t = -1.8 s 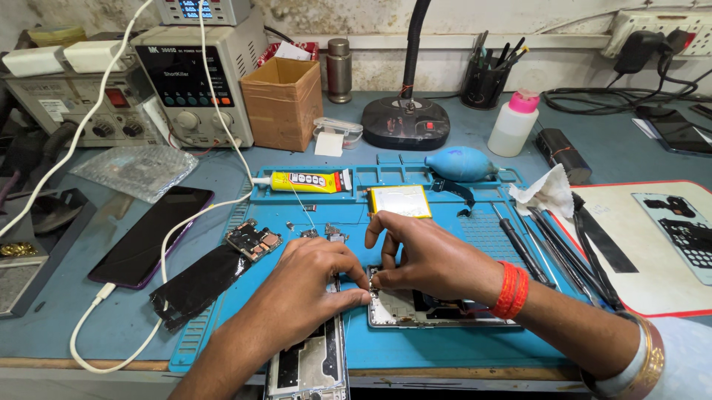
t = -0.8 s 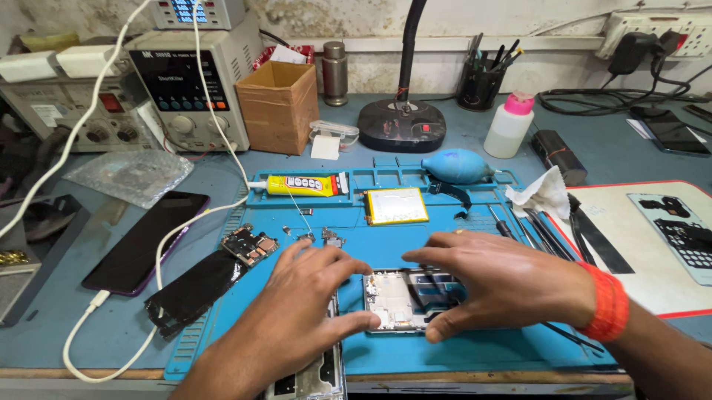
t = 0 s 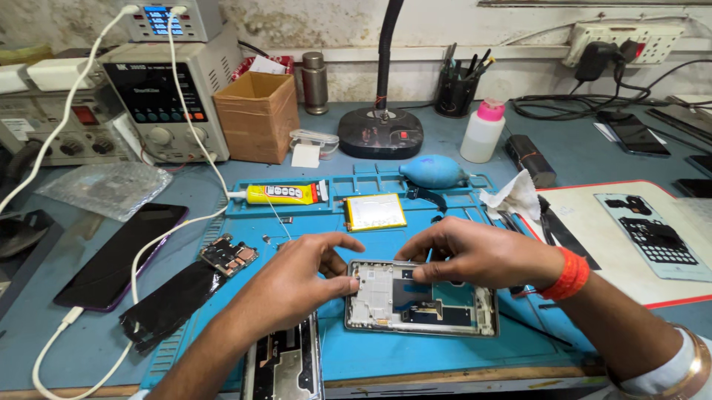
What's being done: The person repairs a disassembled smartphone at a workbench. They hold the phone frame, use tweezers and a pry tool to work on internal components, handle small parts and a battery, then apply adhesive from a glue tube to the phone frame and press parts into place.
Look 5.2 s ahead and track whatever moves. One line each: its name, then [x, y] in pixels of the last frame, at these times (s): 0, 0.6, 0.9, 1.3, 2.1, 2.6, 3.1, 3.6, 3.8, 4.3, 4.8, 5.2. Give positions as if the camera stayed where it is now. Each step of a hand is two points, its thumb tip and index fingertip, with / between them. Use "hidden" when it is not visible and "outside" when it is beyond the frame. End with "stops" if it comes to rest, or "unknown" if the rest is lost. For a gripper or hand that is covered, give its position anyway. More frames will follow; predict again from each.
silver phone frame with blue inner patch: [421, 298] [380, 320] [387, 326] [391, 333] [404, 327] [404, 327] [405, 332] stops
metal tweezers: hidden hidden hidden [532, 265] [495, 187] [459, 215] [448, 218] stops
left hand: [354, 282]/[359, 252] [366, 249]/[376, 245] [372, 262]/[381, 258] [370, 268]/[379, 260] [366, 258]/[375, 254] [371, 265]/[381, 259] [372, 267]/[389, 263] stops
right hand: [413, 275]/[397, 264] [476, 219]/[472, 214] [507, 233]/[510, 221] [513, 246]/[530, 250] [496, 210]/[486, 203] [444, 230]/[446, 220] [433, 233]/[437, 224] [430, 235]/[433, 226] [429, 235]/[431, 226] [434, 232]/[439, 225] stops

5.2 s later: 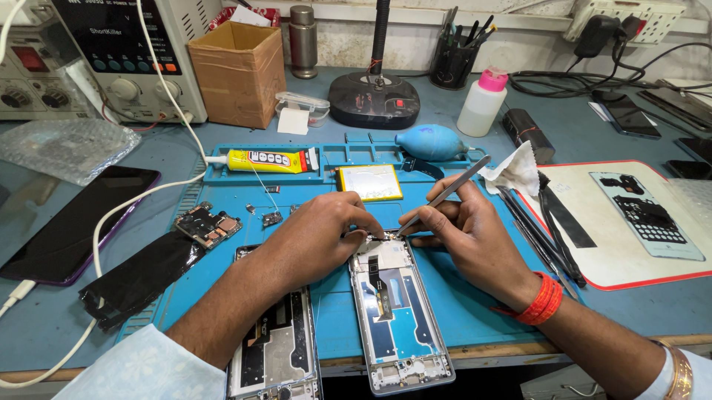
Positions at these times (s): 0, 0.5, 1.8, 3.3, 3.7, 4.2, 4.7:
metal tweezers: [444, 194] [443, 194] [442, 198] [438, 197] [451, 190] [479, 159] [456, 176]
left hand: [363, 241]/[379, 238] [362, 240]/[378, 238] [359, 242]/[389, 237] [384, 232]/[387, 221] [373, 224]/[382, 216] [304, 150]/[309, 139] [361, 201]/[365, 183]
right hand: [426, 210]/[431, 202] [425, 210]/[430, 201] [420, 217]/[426, 204] [418, 216]/[420, 205] [430, 204]/[432, 193] [460, 177]/[456, 165] [446, 189]/[443, 181]

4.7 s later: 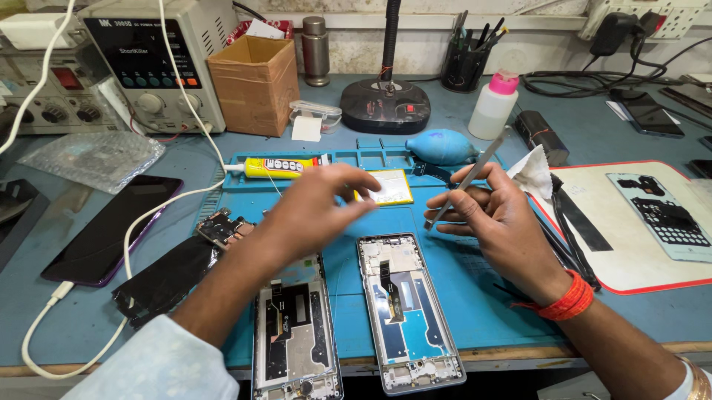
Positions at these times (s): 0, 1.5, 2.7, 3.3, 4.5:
metal tweezers: [467, 180] [429, 225] [431, 224] [438, 232] [438, 232]
yellow glue tube: [283, 167] [283, 167] [253, 98] [299, 63] [322, 145]
white glue cap with pin: [233, 168] [233, 168] [208, 113] [242, 112] [264, 171]
left hand: [373, 206]/[377, 188] [342, 183]/[338, 177] [231, 126]/[229, 96] [272, 114]/[267, 90] [295, 174]/[295, 151]
right hand: [457, 192]/[455, 184] [437, 237]/[441, 223] [433, 233]/[437, 220] [431, 216]/[443, 206] [418, 190]/[417, 178]

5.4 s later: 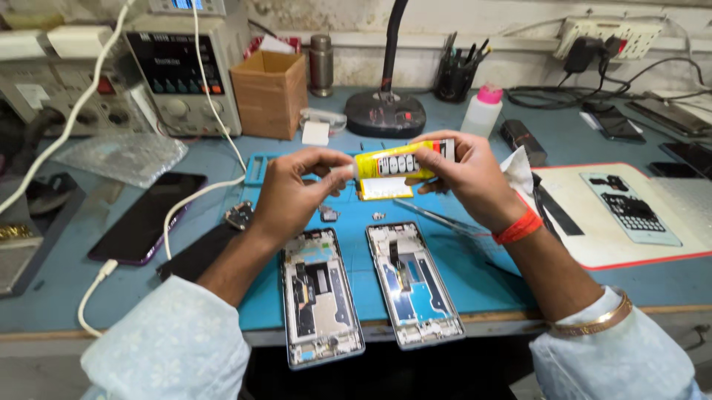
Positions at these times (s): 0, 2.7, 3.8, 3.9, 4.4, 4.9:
yellow glue tube: [400, 161] [409, 166] [408, 165] [408, 167] [408, 168] [407, 174]
white glue cap with pin: [343, 172] [353, 183] [350, 185] [351, 187] [355, 188] [357, 185]
right hand: [423, 150]/[413, 146] [433, 150]/[418, 154] [442, 146]/[415, 147] [442, 145]/[416, 148] [458, 136]/[410, 125] [419, 175]/[404, 163]

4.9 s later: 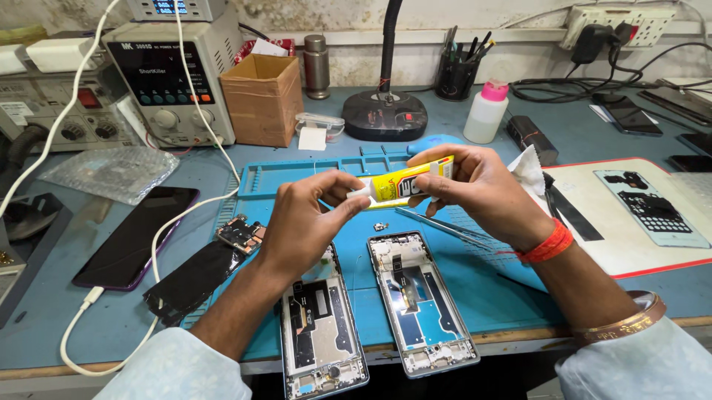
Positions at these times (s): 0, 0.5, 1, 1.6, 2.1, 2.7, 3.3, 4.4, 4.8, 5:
yellow glue tube: [409, 181] [413, 177] [416, 174] [417, 175] [428, 163] [451, 165] [449, 194] [437, 198] stops
white glue cap with pin: [357, 193] [361, 196] [362, 193] [363, 197] [356, 187] [357, 187] [381, 224] stops
left hand: [367, 196]/[363, 191] [371, 198]/[368, 192] [373, 196]/[366, 185] [372, 195]/[366, 190] [355, 180]/[349, 206] [354, 188]/[347, 200] [380, 227]/[365, 229] stops
right hand: [422, 181]/[407, 168] [422, 179]/[413, 167] [425, 171]/[416, 159] [428, 169]/[418, 156] [441, 156]/[430, 151] [456, 157]/[450, 149] [457, 173]/[454, 171] [441, 184]/[433, 171] stops

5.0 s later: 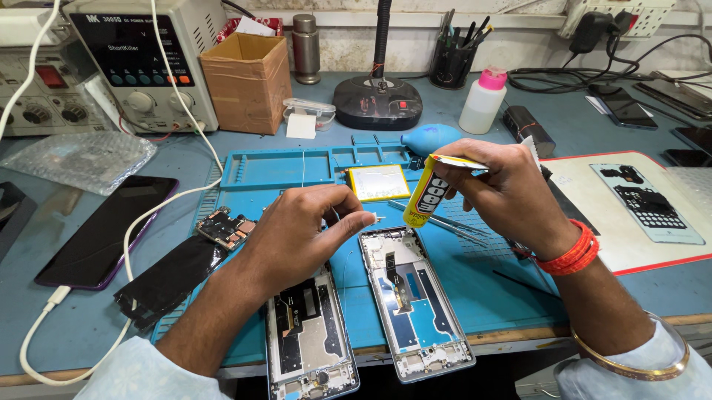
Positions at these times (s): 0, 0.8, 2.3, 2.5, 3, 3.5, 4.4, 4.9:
right hand: [439, 172]/[431, 163] [446, 158]/[437, 159] [437, 165]/[430, 168] [438, 164]/[430, 167] [441, 162]/[433, 164] [442, 163]/[434, 164] [435, 164]/[429, 158] [432, 169]/[425, 159]

